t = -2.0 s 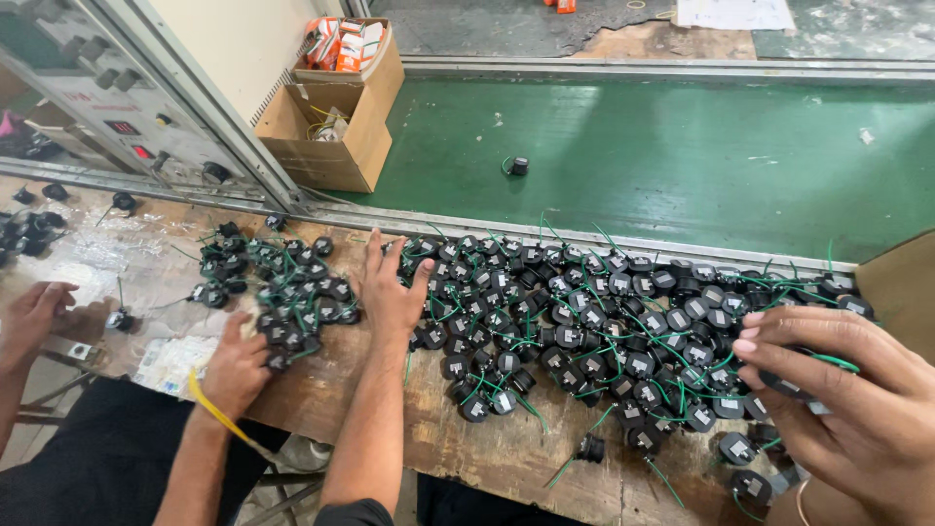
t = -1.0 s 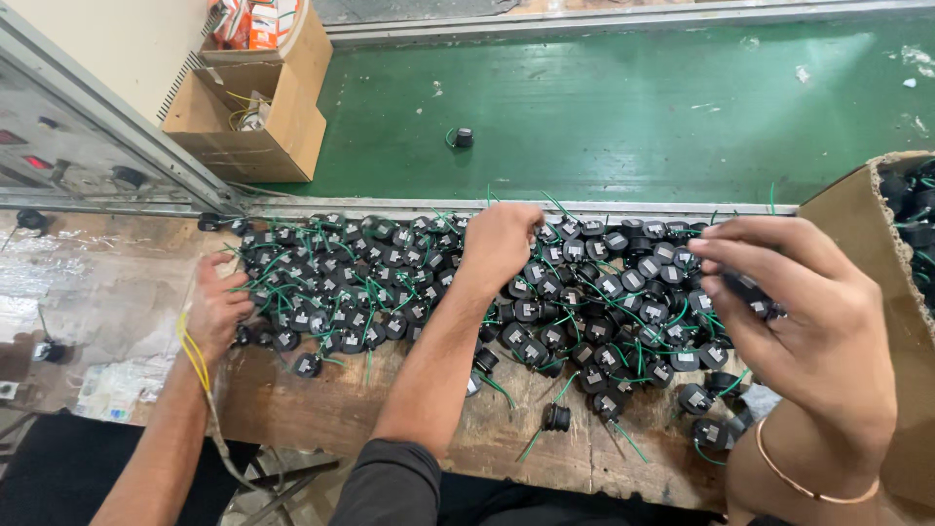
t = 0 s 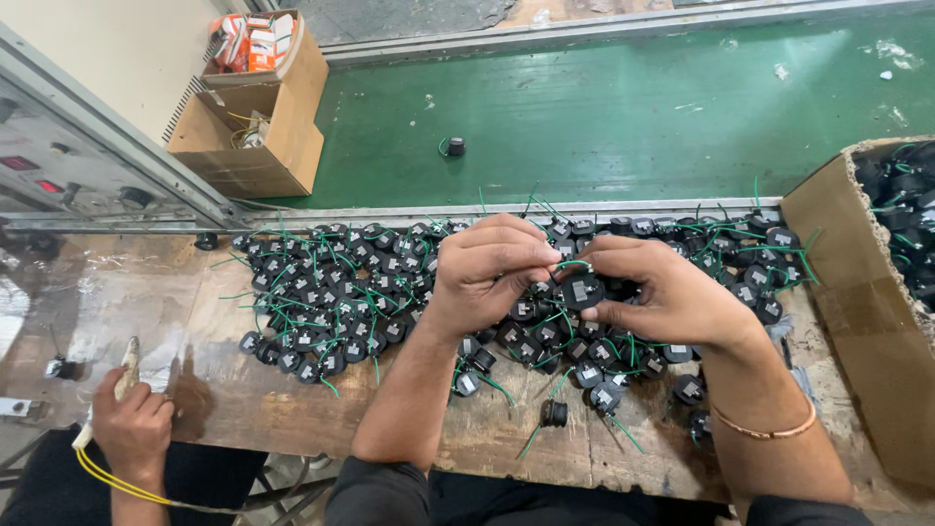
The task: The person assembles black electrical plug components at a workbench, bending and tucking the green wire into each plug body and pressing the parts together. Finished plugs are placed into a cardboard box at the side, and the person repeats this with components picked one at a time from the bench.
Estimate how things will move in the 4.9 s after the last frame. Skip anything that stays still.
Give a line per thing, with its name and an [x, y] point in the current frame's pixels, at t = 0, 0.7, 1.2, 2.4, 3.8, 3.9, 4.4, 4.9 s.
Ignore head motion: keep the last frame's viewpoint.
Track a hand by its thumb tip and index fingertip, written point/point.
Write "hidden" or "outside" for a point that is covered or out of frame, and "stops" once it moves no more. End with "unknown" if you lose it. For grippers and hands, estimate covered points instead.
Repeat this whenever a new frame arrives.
black plug with green wire: [581, 291] [670, 245] hidden hidden hidden hidden hidden hidden
black plug with green wire: hidden hidden hidden [565, 288] [620, 265] [620, 266] [638, 252] [591, 272]
left hand: [554, 273]/[555, 254] [584, 273]/[575, 224] [525, 281]/[519, 265] [553, 244]/[561, 237] [513, 278]/[503, 246] [512, 280]/[504, 255] [464, 239]/[472, 238] [530, 237]/[542, 224]
right hand: [588, 321]/[574, 281] [653, 274]/[658, 235] outside [574, 316]/[559, 213] [593, 276]/[618, 204] [594, 278]/[614, 210] [616, 262]/[617, 220] [561, 303]/[558, 226]

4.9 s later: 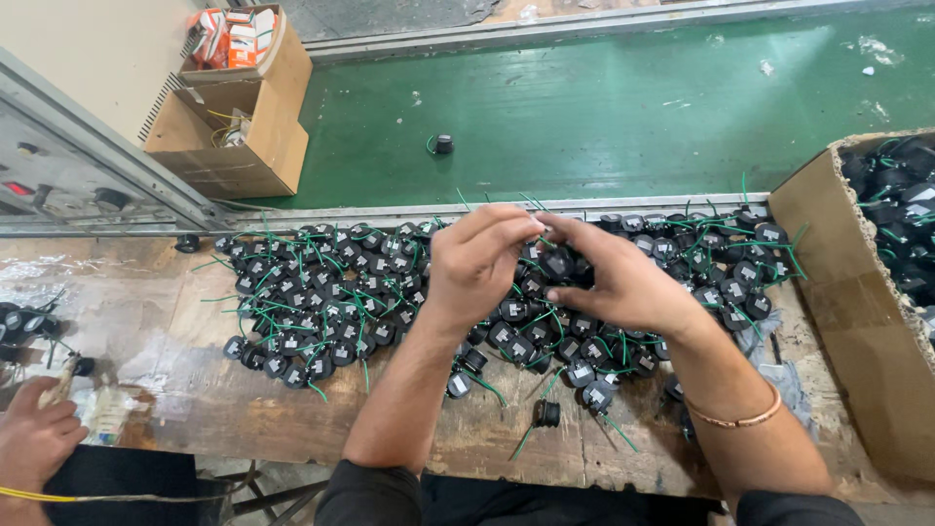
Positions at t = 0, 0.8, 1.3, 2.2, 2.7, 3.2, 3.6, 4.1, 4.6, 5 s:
black plug with green wire: [581, 269] hidden hidden hidden hidden hidden hidden hidden [619, 227] [607, 226]
black plug with green wire: [552, 266] [566, 273] [571, 267] [606, 253] [613, 247] [574, 277] [601, 250] [615, 235] [644, 218] hidden
black plug with green wire: hidden hidden hidden hidden [544, 254] [543, 286] [568, 260] [581, 254] [678, 220] [636, 237]
left hand: [520, 234]/[532, 221] [571, 261]/[574, 240] [569, 250]/[557, 223] [489, 269]/[501, 268] [537, 244]/[548, 228] [543, 240]/[541, 227] [558, 248]/[552, 220] [534, 261]/[534, 225] [509, 300]/[516, 289] [527, 257]/[532, 248]
right hand: [552, 300]/[548, 223] [550, 298]/[545, 264] [558, 293]/[551, 228] [582, 266]/[561, 243] [578, 266]/[568, 226] [548, 320]/[538, 260] [560, 289]/[563, 238] [574, 283]/[578, 236] [634, 229]/[657, 211] [583, 251]/[576, 200]

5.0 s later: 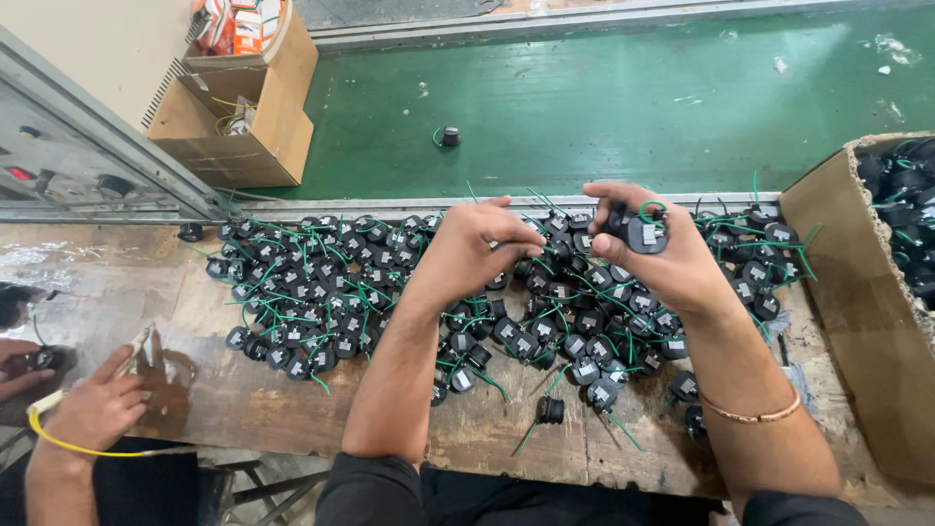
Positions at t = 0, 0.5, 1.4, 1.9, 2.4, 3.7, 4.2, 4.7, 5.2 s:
black plug with green wire: [646, 234] [604, 279] [626, 265] hidden hidden hidden hidden hidden hidden
black plug with green wire: hidden [562, 277] [582, 255] hidden hidden hidden hidden hidden hidden
black plug with green wire: hidden hidden hidden hidden hidden [577, 267] [672, 224] [661, 227] [617, 244]
left hand: [534, 252]/[539, 243] [546, 232]/[545, 205] [555, 231]/[533, 221] [538, 307]/[554, 256] [524, 237]/[537, 232] [549, 257]/[529, 231] [520, 277]/[531, 272] [516, 272]/[526, 269] [533, 222]/[537, 216]
right hand: [591, 248]/[586, 196] [561, 310]/[553, 267] [570, 285]/[572, 243] outside outside [562, 284]/[577, 248] [636, 227]/[646, 177] [629, 233]/[629, 202] [580, 272]/[584, 191]

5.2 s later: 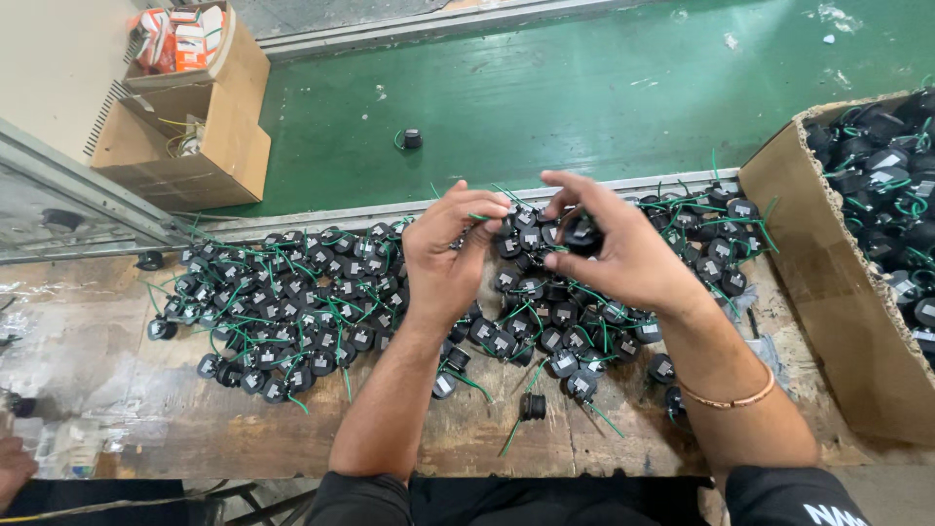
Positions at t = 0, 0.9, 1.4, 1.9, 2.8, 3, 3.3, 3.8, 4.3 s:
black plug with green wire: [581, 232] [573, 260] hidden hidden hidden hidden hidden [611, 213] [559, 230]
black plug with green wire: [510, 244] [538, 253] [634, 197] [631, 206] [582, 245] hidden hidden hidden hidden
black plug with green wire: hidden hidden hidden hidden [548, 248] [537, 260] [575, 244] [646, 227] [584, 251]
left hand: [497, 217]/[499, 211] [529, 236]/[497, 225] [540, 306]/[544, 277] [514, 250]/[510, 233] [524, 251]/[517, 236] [540, 251]/[513, 242] [532, 250]/[511, 242] [508, 305]/[510, 299] [510, 246]/[506, 236]
right hand: [548, 264]/[544, 182] [537, 263]/[535, 226] [597, 210]/[628, 149] [589, 212]/[587, 192] [535, 276]/[536, 237] [530, 279]/[531, 241] [542, 271]/[564, 236] [582, 236]/[624, 218] [540, 281]/[528, 217]

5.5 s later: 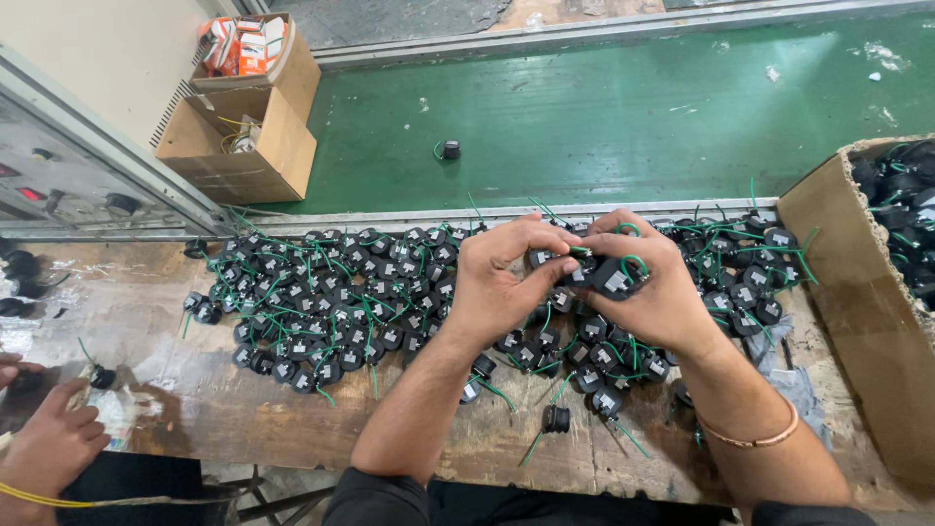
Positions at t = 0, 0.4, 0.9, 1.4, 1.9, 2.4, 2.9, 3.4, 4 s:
black plug with green wire: [615, 279] [751, 234] [761, 226] [750, 224] [752, 221] [640, 243] [635, 259] [637, 263] [645, 269]
black plug with green wire: [574, 270] [711, 206] [727, 195] [717, 195] [724, 188] [605, 214] [603, 231] [612, 230] [618, 236]
black plug with green wire: hidden hidden hidden hidden [538, 259] [560, 292] [570, 270] [575, 252] [574, 263]
left hand: [571, 261]/[561, 247] [554, 313]/[577, 304] [528, 312]/[536, 313] [531, 305]/[542, 307] [532, 233]/[538, 232] [549, 253]/[550, 247] [561, 251]/[565, 244] [577, 261]/[562, 243] [569, 250]/[556, 223]
right hand: [576, 294]/[574, 245] [681, 230]/[698, 194] [705, 219]/[716, 180] [697, 219]/[706, 175] [703, 209]/[710, 169] [602, 248]/[595, 201] [585, 272]/[592, 216] [575, 264]/[601, 217] [584, 276]/[609, 222]

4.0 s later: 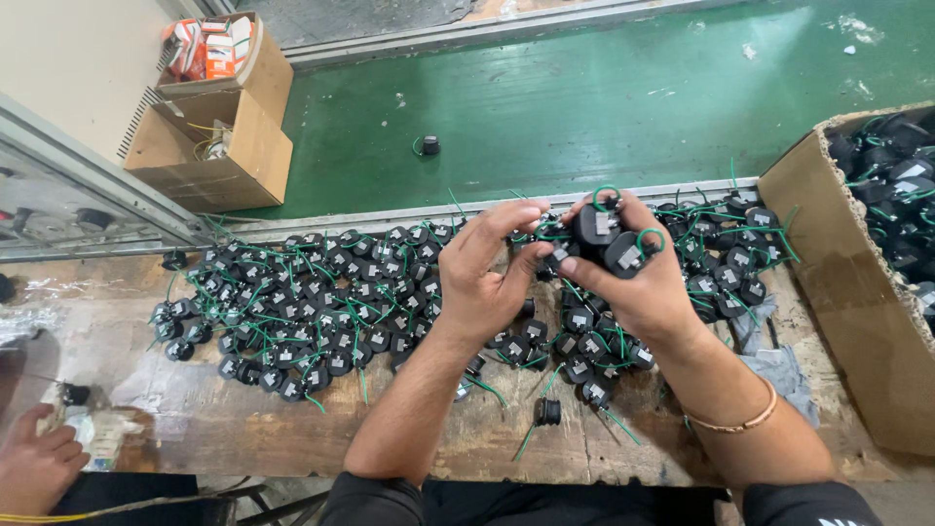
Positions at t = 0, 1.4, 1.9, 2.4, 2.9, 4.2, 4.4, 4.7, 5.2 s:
black plug with green wire: hidden hidden hidden [560, 257] [596, 252] [623, 243] stops
left hand: [548, 242]/[534, 215] [545, 236]/[538, 210] [509, 245]/[509, 225] [541, 238]/[535, 229] [546, 252]/[565, 236] [519, 257]/[526, 241] [516, 276]/[520, 263] [516, 258]/[520, 241] [516, 268]/[519, 265]
right hand: [566, 266]/[588, 210] outside [904, 159]/[927, 122] [584, 279]/[588, 167] [577, 281]/[570, 253] [593, 255]/[600, 223] stops

